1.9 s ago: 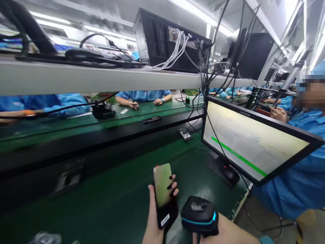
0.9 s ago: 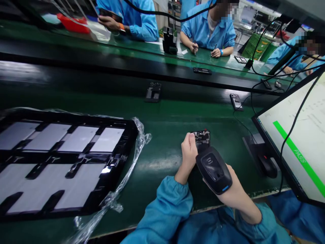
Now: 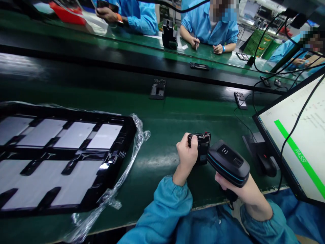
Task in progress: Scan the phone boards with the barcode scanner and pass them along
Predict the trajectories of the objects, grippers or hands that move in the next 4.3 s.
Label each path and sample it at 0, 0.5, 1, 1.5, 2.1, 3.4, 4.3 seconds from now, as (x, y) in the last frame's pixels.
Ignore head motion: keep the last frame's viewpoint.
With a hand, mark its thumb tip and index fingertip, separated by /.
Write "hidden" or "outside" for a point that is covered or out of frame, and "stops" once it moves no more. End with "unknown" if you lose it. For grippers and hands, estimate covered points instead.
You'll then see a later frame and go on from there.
black barcode scanner: (229, 164) (211, 178) (210, 179) (212, 177) (213, 173) (218, 141) (225, 137)
black open-backed phone: (201, 147) (202, 144) (203, 144) (205, 143) (207, 143) (216, 163) (218, 162)
flat silver phone battery: (105, 136) (105, 136) (105, 136) (105, 136) (105, 136) hidden (220, 162)
left hand: (193, 136)/(193, 144) (198, 137)/(195, 140) (199, 136)/(195, 139) (201, 136)/(197, 136) (202, 135)/(196, 134) (114, 128)/(113, 123) (210, 152)/(209, 145)
right hand: (216, 177)/(219, 178) (206, 193)/(203, 184) (205, 195)/(202, 188) (205, 191)/(205, 181) (203, 188)/(203, 181) (214, 149)/(208, 144) (223, 139)/(218, 136)

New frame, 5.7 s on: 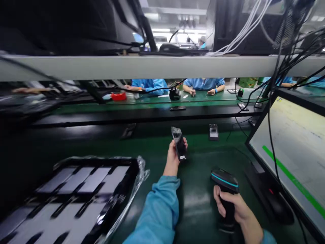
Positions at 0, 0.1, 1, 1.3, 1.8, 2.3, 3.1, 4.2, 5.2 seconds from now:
black barcode scanner: (224, 182) (211, 183) (212, 219) (196, 210) (189, 208) (199, 203) (187, 222) (203, 183) (202, 180)
black open-backed phone: (179, 144) (178, 154) (188, 188) (186, 180) (188, 177) (187, 184) (191, 179) (198, 212) (196, 208)
left hand: (174, 136)/(184, 137) (166, 152)/(181, 144) (189, 169)/(187, 169) (186, 167)/(185, 172) (178, 170)/(181, 178) (179, 172)/(179, 181) (184, 174)/(180, 171) (197, 181)/(197, 173) (104, 173)/(103, 167)
right hand: (218, 192)/(217, 198) (208, 202)/(210, 207) outside/(207, 235) (187, 224)/(191, 218) (179, 228)/(181, 216) (182, 221)/(189, 221) outside/(178, 229) (199, 202)/(197, 192) (197, 193)/(194, 187)

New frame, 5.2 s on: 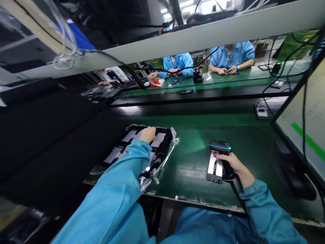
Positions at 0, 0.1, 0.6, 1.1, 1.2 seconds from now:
black barcode scanner: (221, 148) (219, 151) (218, 151) (230, 142) (228, 144)
flat silver phone battery: hidden hidden (200, 139) (222, 166) (222, 168)
left hand: (153, 135)/(152, 132) (159, 128)/(157, 125) (198, 132)/(198, 129) (217, 158)/(216, 155) (217, 159)/(218, 156)
right hand: (216, 157)/(214, 153) (216, 158)/(213, 154) (215, 162)/(214, 157) (226, 148)/(220, 146) (225, 147)/(220, 146)

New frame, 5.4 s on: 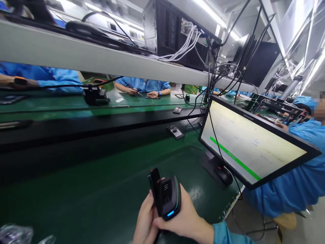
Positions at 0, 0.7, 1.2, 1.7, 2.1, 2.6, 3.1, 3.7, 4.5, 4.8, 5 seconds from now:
black barcode scanner: (170, 197) (177, 185) (170, 211) (155, 218) (174, 204) (185, 201) (190, 207) (173, 233) (164, 181) (162, 181) (166, 180)
black open-backed phone: (155, 190) (155, 195) (148, 197) (147, 193) (147, 205) (148, 205) (150, 204) (152, 195) (158, 219) (156, 220) (159, 219)
left hand: (159, 191)/(159, 191) (151, 198)/(147, 184) (148, 187)/(144, 191) (134, 195)/(142, 199) (134, 197)/(138, 206) (136, 201)/(140, 204) (139, 199)/(141, 202) (143, 190)/(135, 191) outside/(96, 242) unknown
right hand: (156, 227)/(164, 189) (170, 207)/(171, 192) (171, 227)/(171, 223) outside/(151, 233) (160, 235)/(170, 228) (174, 234)/(182, 233) (180, 243)/(179, 229) outside (159, 195)/(154, 195) (161, 187)/(155, 188) (161, 189)/(155, 190)

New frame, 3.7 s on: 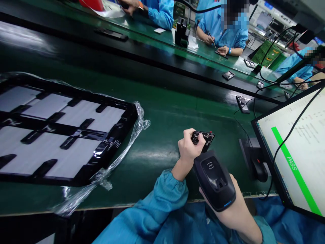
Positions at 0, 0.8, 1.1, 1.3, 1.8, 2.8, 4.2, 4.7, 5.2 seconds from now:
black barcode scanner: (214, 180) (213, 138) (208, 136) (212, 138) (207, 145) (219, 137) (234, 148) (227, 142) (218, 134)
black open-backed phone: (203, 142) (202, 160) (195, 159) (198, 160) (200, 164) (207, 166) (222, 99) stops
black open-backed phone: hidden hidden hidden hidden hidden (135, 68) hidden hidden (167, 79)
flat silver phone battery: (48, 106) hidden hidden hidden (183, 125) (203, 162) (223, 100) stops
left hand: (198, 133)/(193, 130) (165, 145)/(167, 142) (38, 132)/(38, 127) (65, 100)/(61, 98) (183, 115)/(181, 109) (197, 157)/(195, 143) unknown
right hand: (206, 191)/(207, 184) (208, 146)/(202, 141) (206, 140)/(201, 137) (207, 142)/(202, 139) (204, 154)/(201, 147) (217, 144)/(212, 138) (228, 157)/(226, 149) unknown

